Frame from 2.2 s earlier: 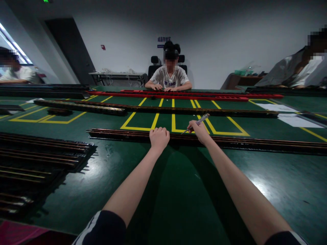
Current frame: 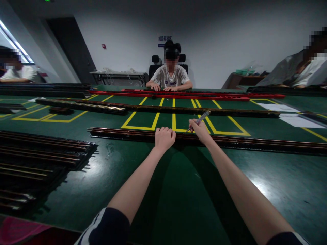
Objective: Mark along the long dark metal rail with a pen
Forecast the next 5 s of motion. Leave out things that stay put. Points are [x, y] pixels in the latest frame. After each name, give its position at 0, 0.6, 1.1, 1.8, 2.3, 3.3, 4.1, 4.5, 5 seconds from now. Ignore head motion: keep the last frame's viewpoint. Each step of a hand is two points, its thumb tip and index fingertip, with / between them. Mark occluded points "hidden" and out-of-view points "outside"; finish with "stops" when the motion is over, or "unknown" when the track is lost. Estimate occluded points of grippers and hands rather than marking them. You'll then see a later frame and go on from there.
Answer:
right hand: [188, 119]/[190, 127] [185, 119]/[187, 128] [187, 119]/[188, 128] [192, 121]/[194, 128] stops

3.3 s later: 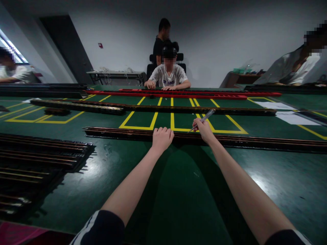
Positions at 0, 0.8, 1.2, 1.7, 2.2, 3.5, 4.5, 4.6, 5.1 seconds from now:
long dark metal rail: [201, 139] [201, 139] [201, 139] [200, 139] [201, 138] [196, 138] [196, 139] [196, 139] [192, 138]

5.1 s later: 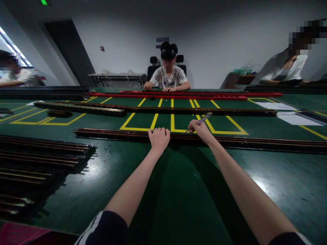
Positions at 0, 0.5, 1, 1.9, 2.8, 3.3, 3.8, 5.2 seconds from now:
gray pen: [199, 122] [199, 123] [201, 123] [206, 123] [197, 124] [197, 124] [199, 124] [203, 122]
long dark metal rail: [192, 140] [190, 139] [190, 140] [190, 139] [182, 139] [182, 139] [182, 139] [179, 139]
left hand: [168, 129]/[167, 135] [176, 133]/[175, 133] [176, 133]/[174, 135] [176, 133]/[174, 135] [164, 129]/[164, 134] [174, 133]/[173, 133] [174, 131]/[173, 135] [170, 130]/[169, 134]
right hand: [188, 121]/[190, 128] [188, 122]/[189, 128] [190, 122]/[192, 128] [196, 122]/[199, 127] [187, 123]/[189, 129] [187, 123]/[189, 128] [188, 123]/[190, 128] [192, 123]/[194, 127]

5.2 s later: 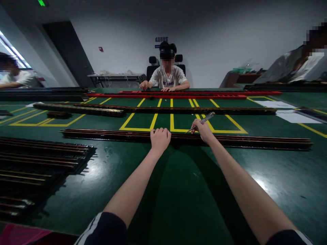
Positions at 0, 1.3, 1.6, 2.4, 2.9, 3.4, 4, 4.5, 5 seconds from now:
gray pen: [202, 122] [200, 122] [200, 122] [202, 124] [207, 124] [210, 124] stops
long dark metal rail: [179, 138] [177, 139] [169, 138] [170, 138] [169, 138] [172, 139] stops
left hand: [169, 130]/[168, 134] [175, 132]/[174, 133] [178, 131]/[177, 135] [180, 130]/[177, 134] [180, 131]/[177, 134] [186, 133]/[183, 136] [186, 133]/[183, 136] [187, 133]/[184, 135] [191, 140]/[188, 134]
right hand: [191, 123]/[193, 127] [190, 120]/[192, 128] [190, 120]/[192, 128] [190, 124]/[194, 130] [195, 124]/[198, 130] [197, 123]/[200, 130] [200, 122]/[204, 129] stops

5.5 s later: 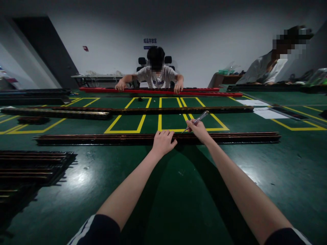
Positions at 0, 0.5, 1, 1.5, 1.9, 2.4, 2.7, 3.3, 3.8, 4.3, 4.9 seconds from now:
long dark metal rail: [160, 140] [160, 139] [155, 139] [155, 139] [155, 139] [155, 139] [155, 139] [151, 139] [147, 139] stops
left hand: [176, 138]/[175, 134] [173, 138]/[174, 134] [169, 138]/[174, 133] [175, 139]/[174, 133] [177, 139]/[174, 133] [176, 139]/[173, 134] [177, 139]/[173, 134] [174, 139]/[174, 134] [171, 137]/[175, 133] [169, 138]/[175, 133] [176, 139]/[175, 133]

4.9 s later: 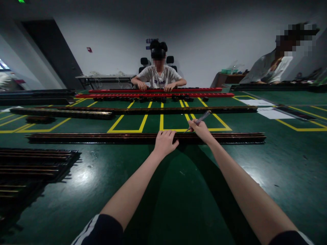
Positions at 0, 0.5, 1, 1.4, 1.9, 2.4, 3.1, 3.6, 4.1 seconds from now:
long dark metal rail: [147, 138] [147, 138] [145, 138] [142, 138] [139, 138] stops
left hand: [178, 139]/[177, 133] [178, 138]/[176, 133] [176, 137]/[175, 133] [174, 137]/[175, 132] [172, 136]/[176, 132] [171, 137]/[176, 132] [178, 139]/[175, 132] stops

